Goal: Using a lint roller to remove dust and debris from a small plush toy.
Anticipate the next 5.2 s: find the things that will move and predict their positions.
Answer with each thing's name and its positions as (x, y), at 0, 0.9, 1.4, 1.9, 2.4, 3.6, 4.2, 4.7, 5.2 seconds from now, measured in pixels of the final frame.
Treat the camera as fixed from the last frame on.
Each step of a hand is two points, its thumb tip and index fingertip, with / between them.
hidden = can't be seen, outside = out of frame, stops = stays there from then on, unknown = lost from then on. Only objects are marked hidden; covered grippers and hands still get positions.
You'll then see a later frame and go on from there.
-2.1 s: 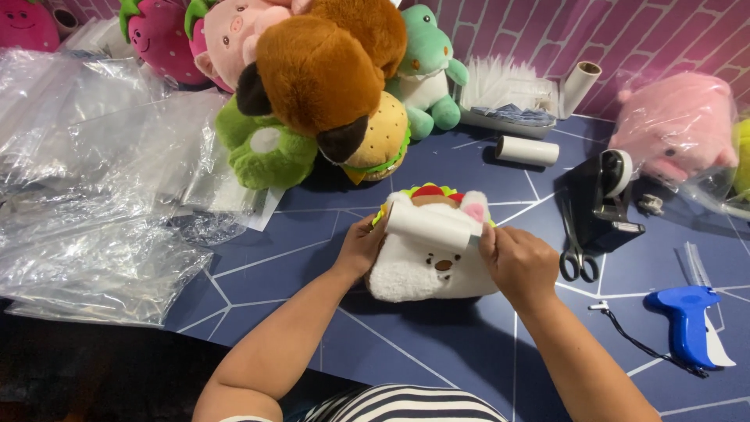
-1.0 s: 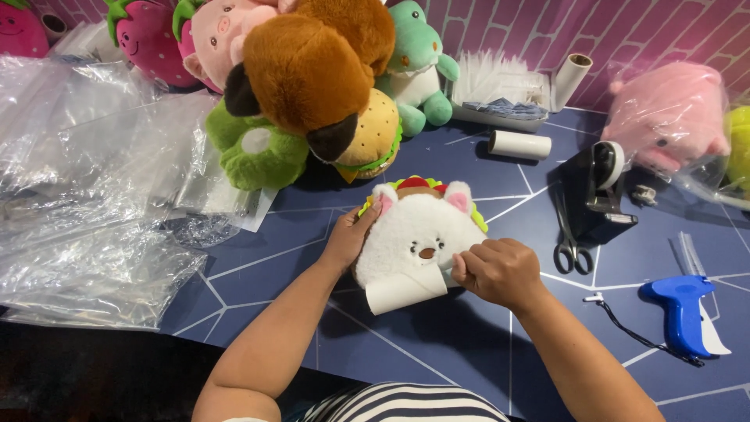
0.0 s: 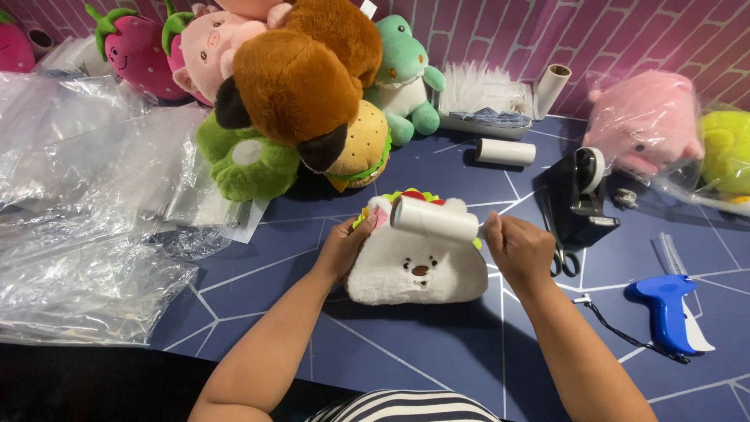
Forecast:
white taco-shaped animal plush: (417, 252) (414, 251) (414, 250) (405, 242) (407, 243) (404, 241) (403, 241) (400, 237) (406, 240)
white lint roller with handle: (438, 222) (438, 241) (442, 226) (454, 278) (447, 280) (448, 246) (453, 227) (455, 279) (406, 262)
left hand: (376, 219)/(375, 233) (377, 215)/(375, 233) (378, 214)/(375, 232) (366, 213)/(366, 228) (365, 214)/(365, 230) (362, 212)/(364, 226) (361, 209)/(361, 225) (358, 205)/(359, 221) (367, 210)/(371, 224)
right hand: (493, 215)/(498, 247) (486, 220)/(499, 246) (489, 213)/(502, 243) (486, 228)/(502, 258) (481, 232)/(501, 256) (486, 219)/(496, 245) (500, 207)/(503, 236) (492, 228)/(511, 254) (456, 236)/(469, 253)

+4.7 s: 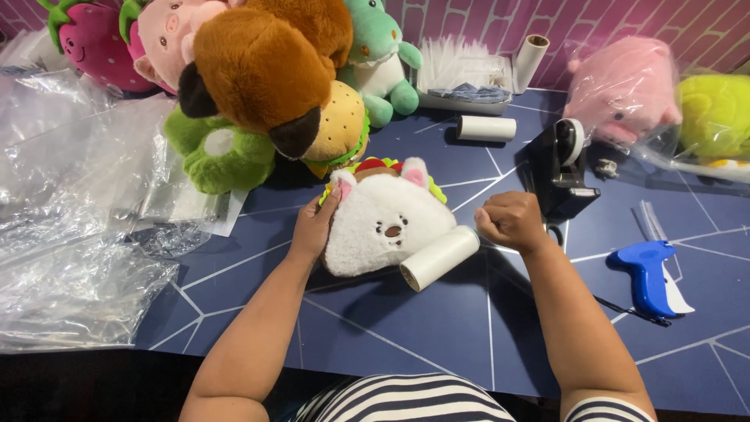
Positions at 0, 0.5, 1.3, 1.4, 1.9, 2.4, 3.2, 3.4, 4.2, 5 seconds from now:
white lint roller with handle: (443, 258) (393, 244) (390, 221) (384, 245) (395, 209) (405, 226) (423, 211) (429, 259) (448, 270) (446, 250)
left hand: (341, 189)/(343, 206) (350, 194)/(355, 208) (349, 198)/(358, 216) (351, 199)/(355, 223) (351, 202)/(359, 219) (351, 196)/(355, 218) (352, 195)/(352, 214) (351, 190)/(351, 210) (344, 191)/(344, 210) (352, 191)/(351, 210)
right hand: (477, 205)/(497, 230) (442, 215)/(455, 231) (440, 212)/(458, 229) (435, 224)/(452, 239) (447, 209)/(462, 225) (462, 209)/(469, 230) (472, 196)/(483, 222) (467, 212)/(485, 234) (463, 214)/(483, 233) (472, 204)/(489, 226)

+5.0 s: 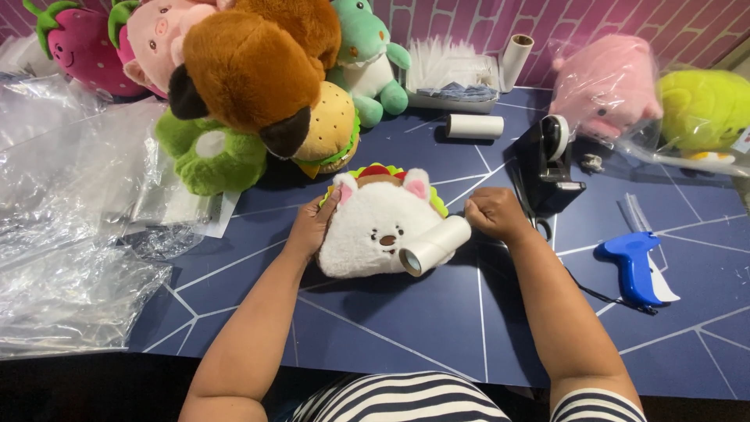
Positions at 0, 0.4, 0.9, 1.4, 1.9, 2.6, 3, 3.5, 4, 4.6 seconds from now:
white lint roller with handle: (438, 244) (414, 221) (409, 268) (381, 245) (373, 236) (391, 203) (368, 267) (394, 219) (404, 197) (414, 245)
right hand: (463, 199)/(480, 219) (465, 196)/(473, 219) (442, 221)/(463, 236) (426, 219)/(445, 234) (422, 222)/(435, 232) (443, 201)/(457, 216) (411, 242)/(431, 251) (445, 205)/(455, 221) (459, 187)/(466, 215) (458, 208)/(465, 229)

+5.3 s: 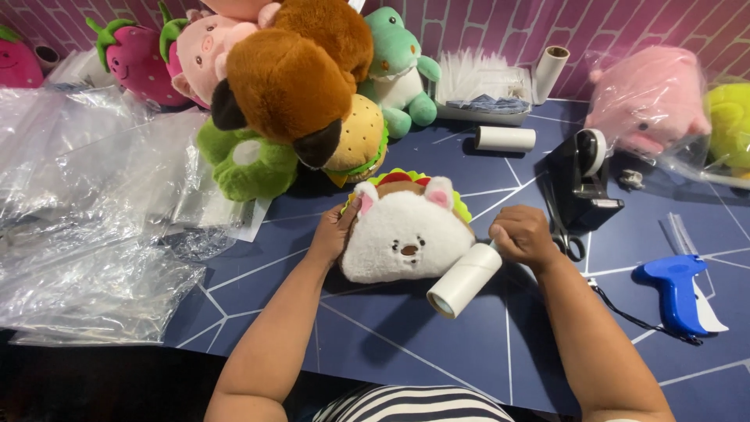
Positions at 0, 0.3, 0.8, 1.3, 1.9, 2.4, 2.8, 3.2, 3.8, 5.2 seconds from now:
white lint roller with handle: (466, 278) (453, 227) (460, 264) (425, 251) (421, 207) (410, 271) (399, 225) (399, 254) (418, 281) (462, 271)
right hand: (492, 222)/(502, 245) (492, 199)/(498, 225) (496, 214)/(505, 241) (472, 219)/(486, 240) (469, 205)/(478, 217) (458, 240)/(473, 254) (450, 229)/(468, 249) (459, 238)/(473, 257) (463, 237)/(480, 256) (492, 218)/(502, 245)

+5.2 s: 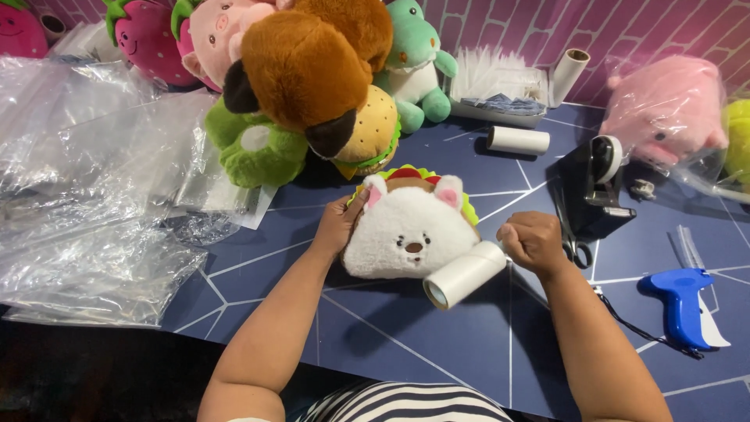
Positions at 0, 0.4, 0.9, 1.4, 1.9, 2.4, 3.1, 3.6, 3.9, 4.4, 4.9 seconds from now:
white taco-shaped animal plush: (410, 227) (425, 234) (420, 228) (419, 221) (418, 226) (411, 226) stops
white lint roller with handle: (468, 273) (441, 204) (417, 237) (399, 273) (411, 231) (421, 238) (440, 235) (445, 270) (468, 256) (469, 276) (405, 254)
left hand: (369, 194)/(366, 215) (379, 204)/(377, 228) (372, 198)/(375, 221) (369, 197)/(370, 217) (371, 198)/(373, 219) (368, 197)/(367, 219) (366, 195)/(365, 214) (368, 192)/(366, 213) (366, 188)/(365, 212) (362, 188)/(362, 207) (360, 198)/(364, 213)
right hand: (502, 222)/(510, 250) (492, 212)/(500, 225) (475, 233)/(488, 252) (448, 251)/(470, 272) (464, 229)/(478, 243) (482, 225)/(489, 249) (499, 215)/(502, 241) (493, 227)/(506, 251) (511, 219)/(513, 242) (501, 226)/(516, 247) (461, 234)/(470, 254)

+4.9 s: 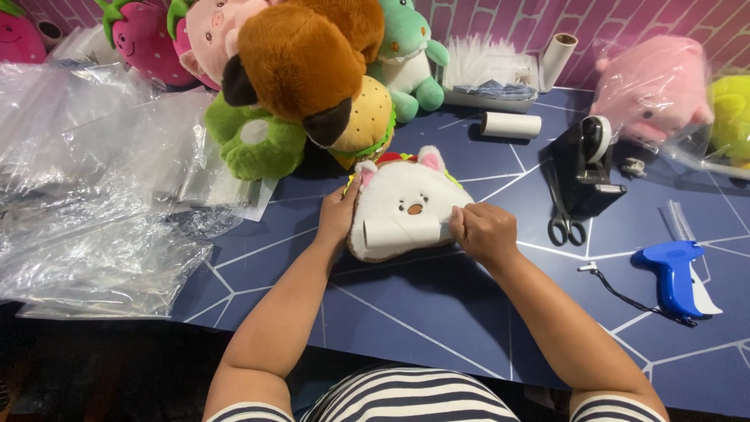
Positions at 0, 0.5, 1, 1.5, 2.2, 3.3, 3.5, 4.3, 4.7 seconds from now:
white lint roller with handle: (405, 232) (379, 239) (444, 190) (444, 252) (432, 222) (425, 181) (392, 217) (429, 200) (445, 265)
left hand: (359, 182)/(364, 197) (359, 184)/(364, 201) (367, 183)/(368, 203) (364, 181)/(365, 201) (362, 184)/(364, 207) (366, 180)/(364, 181) (358, 174)/(359, 176) stops
right hand: (459, 210)/(468, 230) (426, 221)/(438, 232) (497, 179)/(498, 207) (487, 206)/(495, 227) (486, 192)/(490, 221) (452, 215)/(469, 205) (433, 241)/(445, 229) (467, 203)/(474, 201) (478, 216)/(489, 230)

